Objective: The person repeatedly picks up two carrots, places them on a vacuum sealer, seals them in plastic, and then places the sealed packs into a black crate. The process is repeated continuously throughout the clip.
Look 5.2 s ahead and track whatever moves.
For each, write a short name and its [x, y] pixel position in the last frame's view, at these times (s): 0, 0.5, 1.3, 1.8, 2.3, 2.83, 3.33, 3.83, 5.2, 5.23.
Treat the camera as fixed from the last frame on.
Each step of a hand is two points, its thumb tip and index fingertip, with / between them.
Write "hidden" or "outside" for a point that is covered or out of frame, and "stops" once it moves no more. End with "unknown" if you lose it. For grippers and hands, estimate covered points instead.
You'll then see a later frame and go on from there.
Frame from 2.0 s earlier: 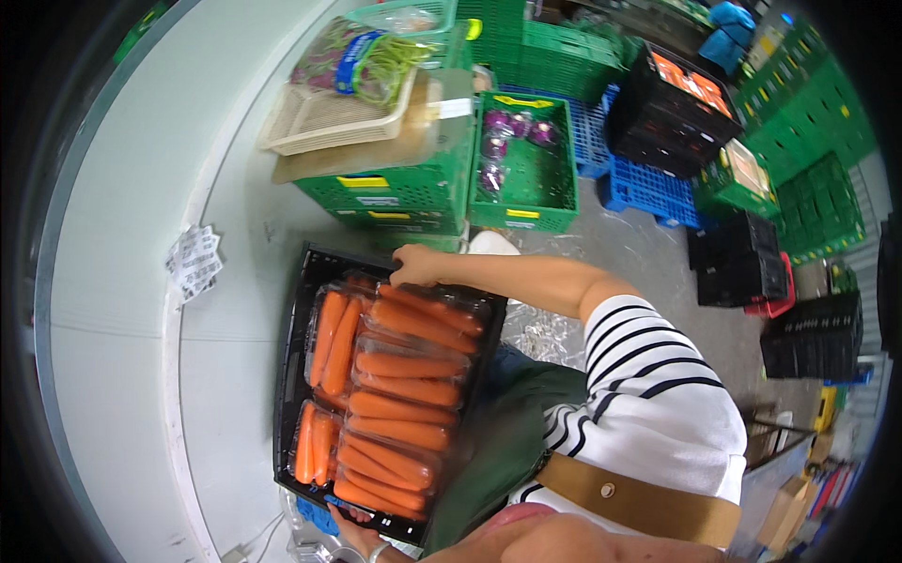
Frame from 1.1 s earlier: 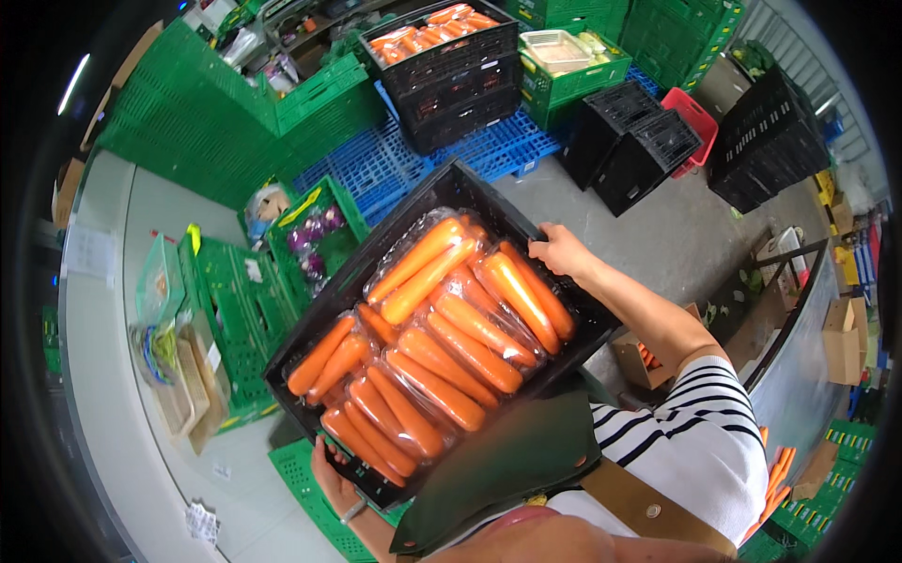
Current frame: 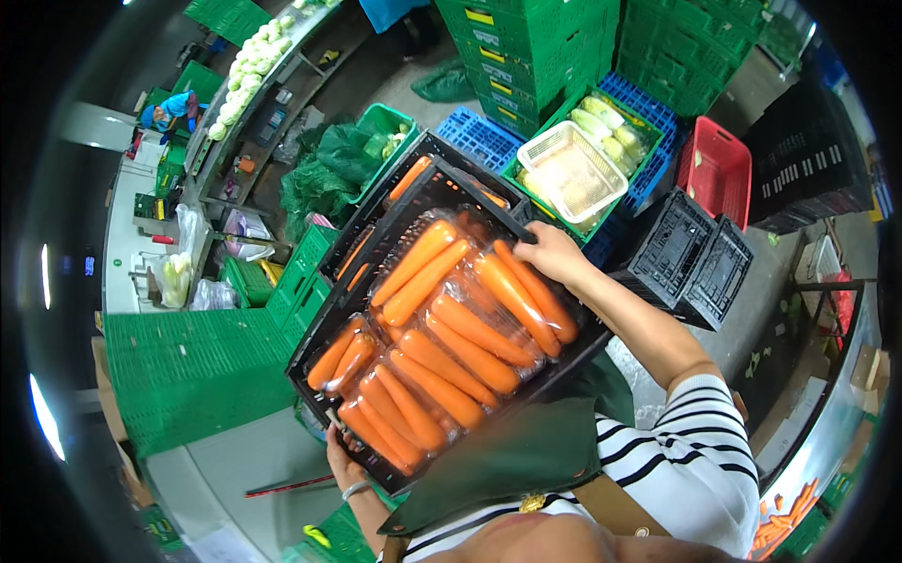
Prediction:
black crate full of wrapped carrots: [444, 331] [406, 258] [397, 252] [402, 230] [402, 230] [402, 230] hidden hidden hidden hidden
black plastic crate: [713, 276] [713, 276] [713, 276] [713, 276] [713, 276] [708, 285] [754, 433] outside outside outside
left hand: [330, 423]/[340, 431] [293, 329]/[304, 338] [287, 312]/[301, 334] [364, 210]/[343, 193] [489, 226]/[457, 193] [446, 206]/[437, 164] [717, 317]/[712, 312] [643, 507]/[647, 506] outside outside
right hand: [513, 251]/[521, 242] [443, 154]/[458, 152] [434, 142]/[445, 143] [636, 272]/[637, 274] [708, 341]/[710, 347] [721, 297]/[718, 300] [747, 437]/[749, 436] outside outside outside

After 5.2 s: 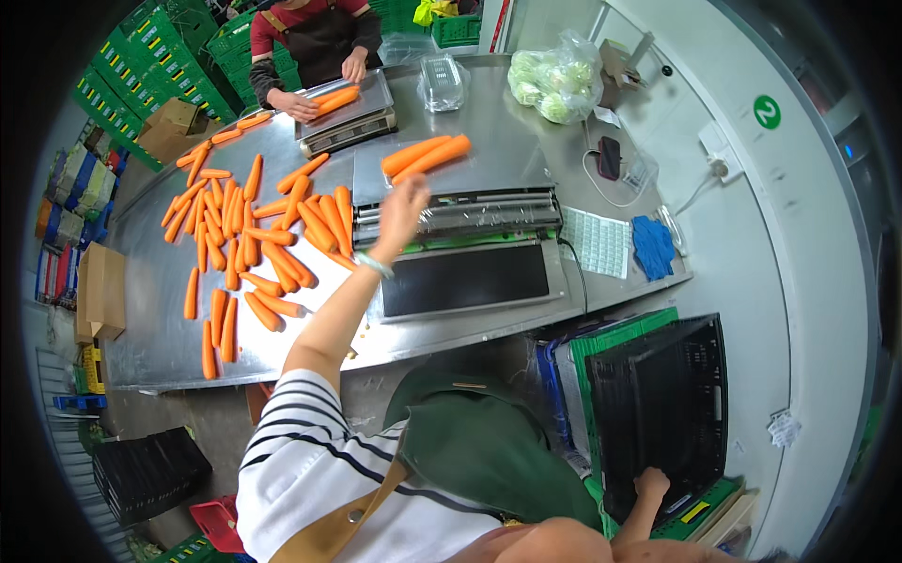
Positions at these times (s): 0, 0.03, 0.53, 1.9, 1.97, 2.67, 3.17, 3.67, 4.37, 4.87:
clear tray of two carrots: [426, 156] [423, 158] [455, 182] [446, 173] [446, 173] [459, 208] [461, 287] [482, 318] [486, 366] [538, 264]
left hand: [430, 193]/[424, 183] [423, 183]/[415, 171] [440, 191]/[437, 161] [352, 131]/[360, 137] [378, 140]/[382, 145] [403, 183]/[408, 213] [404, 272]/[401, 282] [413, 282]/[416, 269] [502, 294]/[529, 306] [522, 244]/[542, 246]
right hand: [637, 478]/[649, 472] [638, 464]/[649, 458] [501, 186]/[504, 169] [511, 119]/[508, 124] [499, 129]/[498, 133] [499, 171]/[504, 195] [515, 266]/[520, 268] [559, 317]/[562, 315] [517, 332]/[506, 335] [577, 289]/[577, 268]

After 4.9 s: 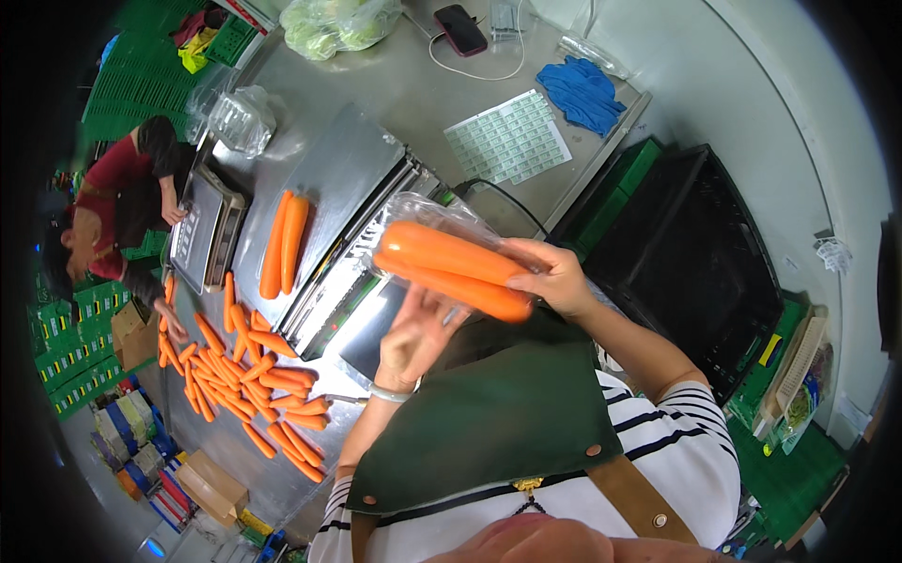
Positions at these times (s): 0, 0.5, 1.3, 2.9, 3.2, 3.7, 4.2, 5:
black plastic crate: [686, 267] [686, 267] [686, 267] [702, 266] [690, 261] [648, 220] stops
clear tray of two carrots: [454, 265] [412, 251] [527, 239] [637, 235] stops
clear tray of two carrots: [283, 243] [283, 243] [283, 243] [283, 243] [283, 243] [284, 246] [325, 227] [288, 250]
left hand: [406, 317]/[436, 273] [392, 220]/[437, 205] [494, 210]/[517, 200] [654, 236]/[674, 197] [639, 215]/[649, 176] [326, 234]/[300, 222] [316, 252]/[292, 230] [252, 329]/[257, 336]
right hand: [507, 290]/[496, 251] [546, 126]/[552, 125] [559, 229]/[550, 216] [738, 381]/[744, 391] [744, 346]/[744, 356] [576, 180]/[569, 152] [349, 227]/[318, 194] [381, 168]/[390, 175]

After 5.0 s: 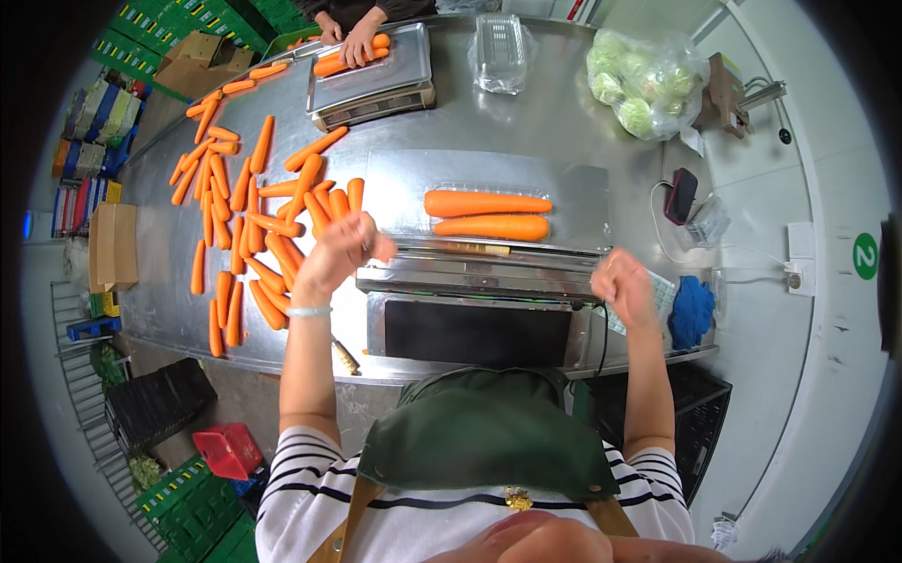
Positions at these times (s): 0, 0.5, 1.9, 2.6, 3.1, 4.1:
clear tray of two carrots: [488, 215] [488, 222] [497, 362] [488, 462] [562, 352] [565, 308]
left hand: [371, 223]/[367, 233] [439, 177]/[439, 187] [427, 316]/[430, 306] [506, 460]/[534, 457] [545, 341]/[564, 336] [604, 286]/[618, 292]
right hand: [610, 258]/[608, 268] [533, 185]/[535, 193] [576, 372]/[580, 372] [516, 443]/[513, 426] [582, 405]/[597, 369] [602, 328]/[604, 326]

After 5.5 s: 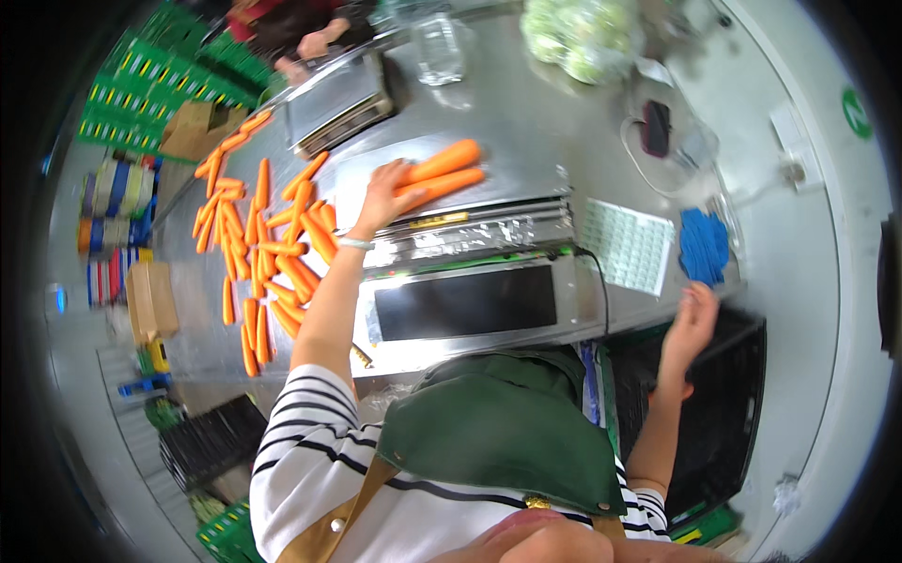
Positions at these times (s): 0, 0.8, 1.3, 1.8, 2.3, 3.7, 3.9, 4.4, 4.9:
clear tray of two carrots: [440, 170] [449, 183] [449, 183] [447, 191] [474, 306] [479, 416] [483, 392] [504, 266] [518, 266]
left hand: [424, 194]/[411, 165] [394, 245]/[385, 250] [362, 147]/[367, 153] [396, 174]/[402, 195] [425, 284]/[420, 302] [460, 393]/[512, 391] [490, 388]/[514, 363] [511, 235]/[543, 238] [520, 232]/[554, 240]
right hand: [686, 299]/[692, 288] [537, 227]/[550, 231] [517, 112]/[515, 117] [489, 147]/[499, 165] [522, 271]/[531, 282] [501, 397]/[498, 385] [534, 420]/[539, 374] [640, 250]/[644, 240] [655, 242]/[659, 243]

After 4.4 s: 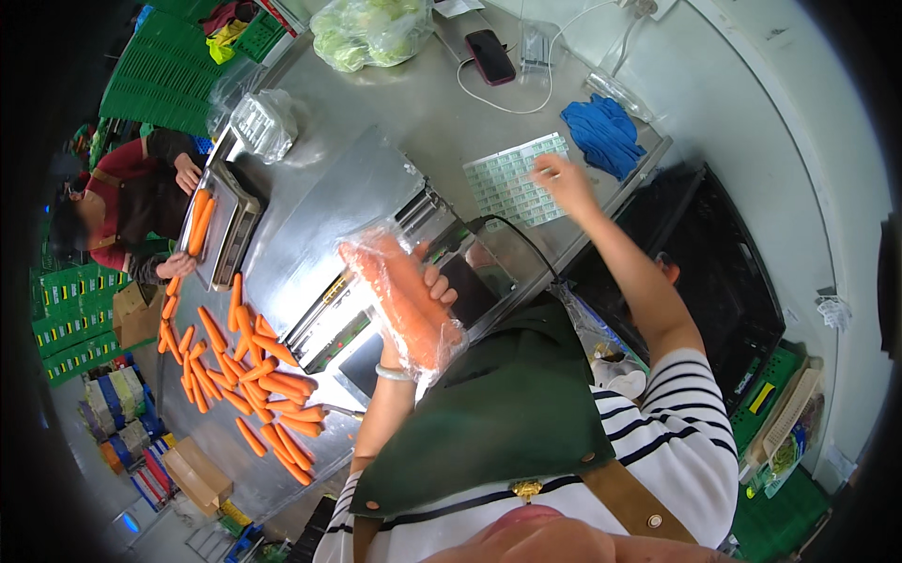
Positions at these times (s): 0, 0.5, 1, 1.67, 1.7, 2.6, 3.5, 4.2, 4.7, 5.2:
clear tray of two carrots: [403, 298] [413, 292] [464, 277] [675, 320] [669, 320] hidden hidden hidden hidden hidden
short thick carrot: [300, 424] [300, 424] [300, 424] [300, 424] [300, 424] [300, 424] [277, 408] hidden hidden hidden
tapered carrot: [305, 413] [305, 413] [305, 413] [305, 413] [305, 413] [305, 413] [286, 400] hidden hidden hidden
slender carrot: [292, 467] [292, 467] [292, 467] [292, 467] [292, 467] [292, 467] [292, 467] [292, 467] [279, 437] [281, 440]
thick carrot: [279, 444] [279, 444] [279, 444] [279, 444] [279, 444] [279, 444] [279, 444] [279, 444] [279, 422] [274, 425]
long carrot: [293, 447] [293, 447] [293, 447] [293, 447] [293, 447] [293, 447] [293, 447] [293, 447] [288, 423] [295, 429]
bunch of large carrots: hidden hidden hidden hidden hidden [297, 327] [309, 316] [267, 351] [258, 355] [258, 355]
left hand: [392, 267]/[425, 247] [398, 260]/[434, 242] [436, 246]/[474, 231] [499, 273]/[505, 270] [495, 274]/[501, 270] [332, 428]/[327, 443] [292, 390]/[292, 402] [256, 421]/[254, 424] [288, 429]/[285, 443] [261, 380]/[256, 392]
right hand: [532, 185]/[532, 172] [552, 161]/[556, 158] [506, 271]/[510, 252] [699, 314]/[688, 309] [694, 313]/[682, 309] [421, 338]/[413, 333] [334, 339]/[333, 313] [265, 337]/[266, 330] [326, 412]/[320, 408] [329, 408]/[324, 402]

